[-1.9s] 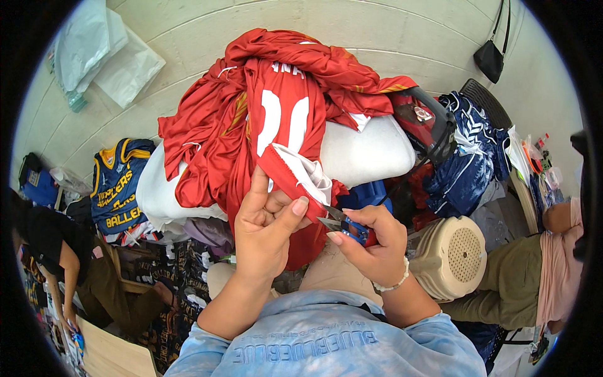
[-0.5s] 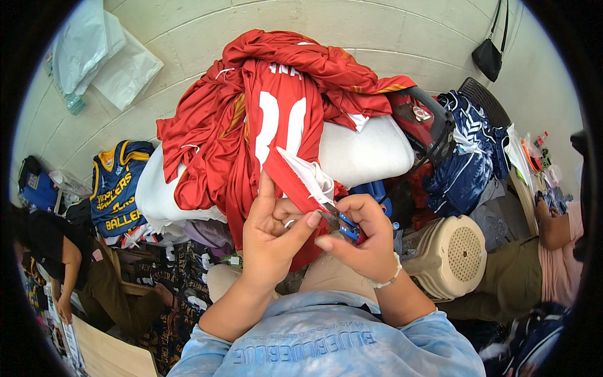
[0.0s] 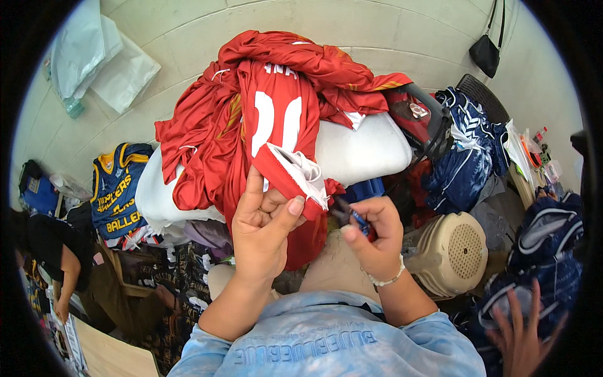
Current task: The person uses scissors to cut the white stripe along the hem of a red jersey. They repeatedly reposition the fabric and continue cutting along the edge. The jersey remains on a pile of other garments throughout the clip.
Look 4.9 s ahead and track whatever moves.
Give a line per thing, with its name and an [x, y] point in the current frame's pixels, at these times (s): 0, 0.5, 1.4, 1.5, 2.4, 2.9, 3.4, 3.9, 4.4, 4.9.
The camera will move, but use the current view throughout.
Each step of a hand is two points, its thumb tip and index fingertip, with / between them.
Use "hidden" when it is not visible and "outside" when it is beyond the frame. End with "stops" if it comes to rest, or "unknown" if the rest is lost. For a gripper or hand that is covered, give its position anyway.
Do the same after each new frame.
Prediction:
blue thread snips: [352, 217] [342, 223] [355, 204] [353, 224] [358, 245] [359, 214] [352, 236] [346, 221] stops
left hand: [297, 201]/[264, 153] [298, 208]/[264, 157] [309, 211]/[280, 163] [312, 213]/[289, 167] [282, 193]/[300, 186] [291, 197]/[302, 171] [299, 201]/[285, 162] [311, 217]/[280, 163] [311, 222]/[278, 166] [310, 223]/[280, 163]
right hand: [337, 229]/[352, 210] [327, 237]/[344, 215] [332, 218]/[339, 201] [319, 233]/[334, 214] [355, 248]/[348, 239] [343, 211]/[346, 192] [324, 232]/[333, 232] [329, 241]/[343, 213] [327, 248]/[346, 224] [326, 236]/[342, 222]

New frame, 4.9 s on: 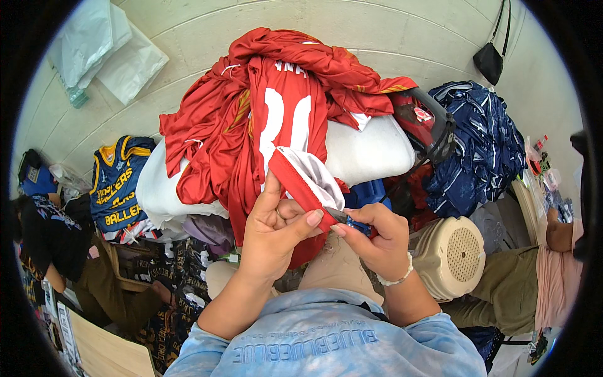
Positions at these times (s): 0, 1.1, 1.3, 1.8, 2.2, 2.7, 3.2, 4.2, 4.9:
left hand: [318, 218]/[290, 159] [313, 208]/[294, 161] [316, 211]/[296, 163] [318, 213]/[295, 165] [317, 214]/[294, 165] [322, 212]/[289, 162] [310, 206]/[290, 161] [317, 216]/[290, 165] [320, 217]/[292, 167]

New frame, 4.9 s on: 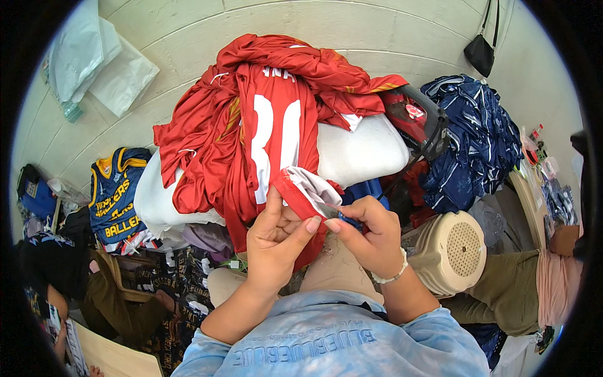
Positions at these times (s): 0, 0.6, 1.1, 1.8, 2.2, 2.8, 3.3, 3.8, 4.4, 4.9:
blue thread snips: [344, 219] [351, 221] [340, 224] [341, 223] [341, 223] [340, 223] [347, 227] [354, 229] [341, 223] [339, 221]
left hand: [313, 221]/[284, 172] [297, 207]/[290, 175] [306, 216]/[299, 181] [306, 218]/[300, 181] [306, 218]/[302, 183] [309, 220]/[305, 185] [296, 203]/[310, 184] [295, 203]/[289, 180] [295, 204]/[279, 170] [293, 207]/[280, 174]
right hand: [328, 228]/[342, 214] [333, 233]/[339, 215] [325, 240]/[341, 217] [323, 239]/[339, 216] [323, 235]/[338, 216] [323, 234]/[338, 217] [324, 235]/[333, 222] [343, 240]/[344, 225] [326, 240]/[342, 218] [325, 235]/[338, 217]

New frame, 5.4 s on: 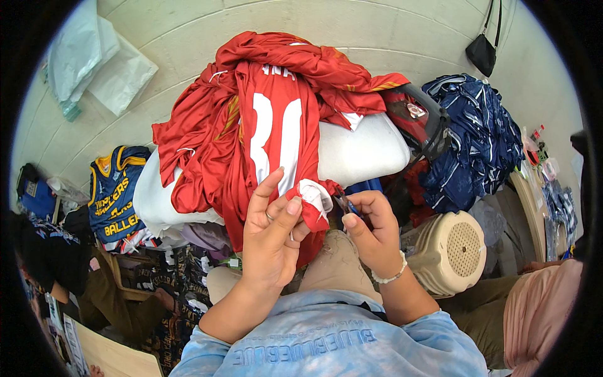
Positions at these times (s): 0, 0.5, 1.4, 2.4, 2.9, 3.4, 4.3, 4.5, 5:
blue thread snips: [349, 208] [346, 222] [353, 234] [357, 244] [346, 231] [339, 239] [333, 233] [334, 228] [339, 237]
left hand: [291, 203]/[279, 172] [301, 216]/[277, 172] [315, 249]/[332, 241] [303, 240]/[301, 243] [296, 236]/[290, 242] [302, 239]/[295, 246] [301, 233]/[283, 228] [299, 224]/[282, 220] [297, 237]/[293, 247]
right hand: [336, 224]/[344, 206] [329, 236]/[351, 214] [326, 244]/[324, 228] [320, 241]/[325, 230] [329, 249]/[340, 228] [319, 255]/[334, 234] [317, 246]/[334, 231] [315, 242]/[329, 222] [321, 254]/[337, 229]

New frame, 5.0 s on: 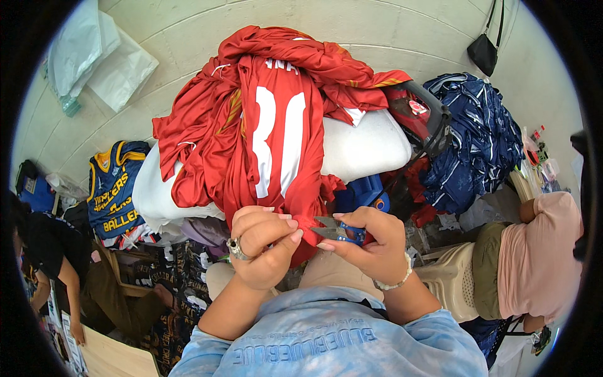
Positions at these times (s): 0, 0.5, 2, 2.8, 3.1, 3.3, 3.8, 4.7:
red number 30 jersey: [284, 156] [284, 157] [285, 160] [284, 167] [266, 181] [268, 176] [270, 181] [281, 186]
blue thread snips: [342, 232] [344, 234] [394, 118] [352, 227] [272, 294] [279, 270] [269, 205] [485, 94]
left hand: [300, 231]/[296, 241] [308, 238]/[305, 251] [206, 241]/[204, 237] [245, 257]/[249, 261] [187, 269]/[200, 262] [233, 296]/[208, 251] [226, 269]/[214, 244] [159, 249]/[161, 244]
right hand: [323, 249]/[340, 223] [327, 249]/[346, 228] [374, 121]/[370, 117] [332, 230]/[333, 224] [251, 294]/[254, 280] [254, 283]/[262, 266] [241, 219]/[251, 219] [462, 97]/[453, 89]

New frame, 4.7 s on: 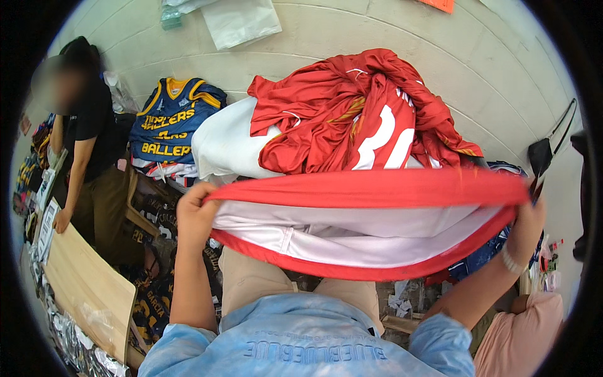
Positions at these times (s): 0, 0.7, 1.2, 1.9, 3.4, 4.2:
red number 30 jersey: [372, 193] [334, 164] [340, 163] [345, 170] stops
blue thread snips: [535, 191] hidden hidden hidden [340, 244] [341, 247]
left hand: [217, 193]/[222, 190] [208, 171]/[234, 157] [204, 165]/[236, 151] [293, 214]/[282, 189] [308, 241]/[263, 177] [313, 240]/[271, 179]
right hand: [521, 187]/[517, 179] [312, 247]/[310, 225] [330, 244]/[325, 213] [329, 246]/[325, 238] [323, 255]/[342, 235] [322, 252]/[333, 235]

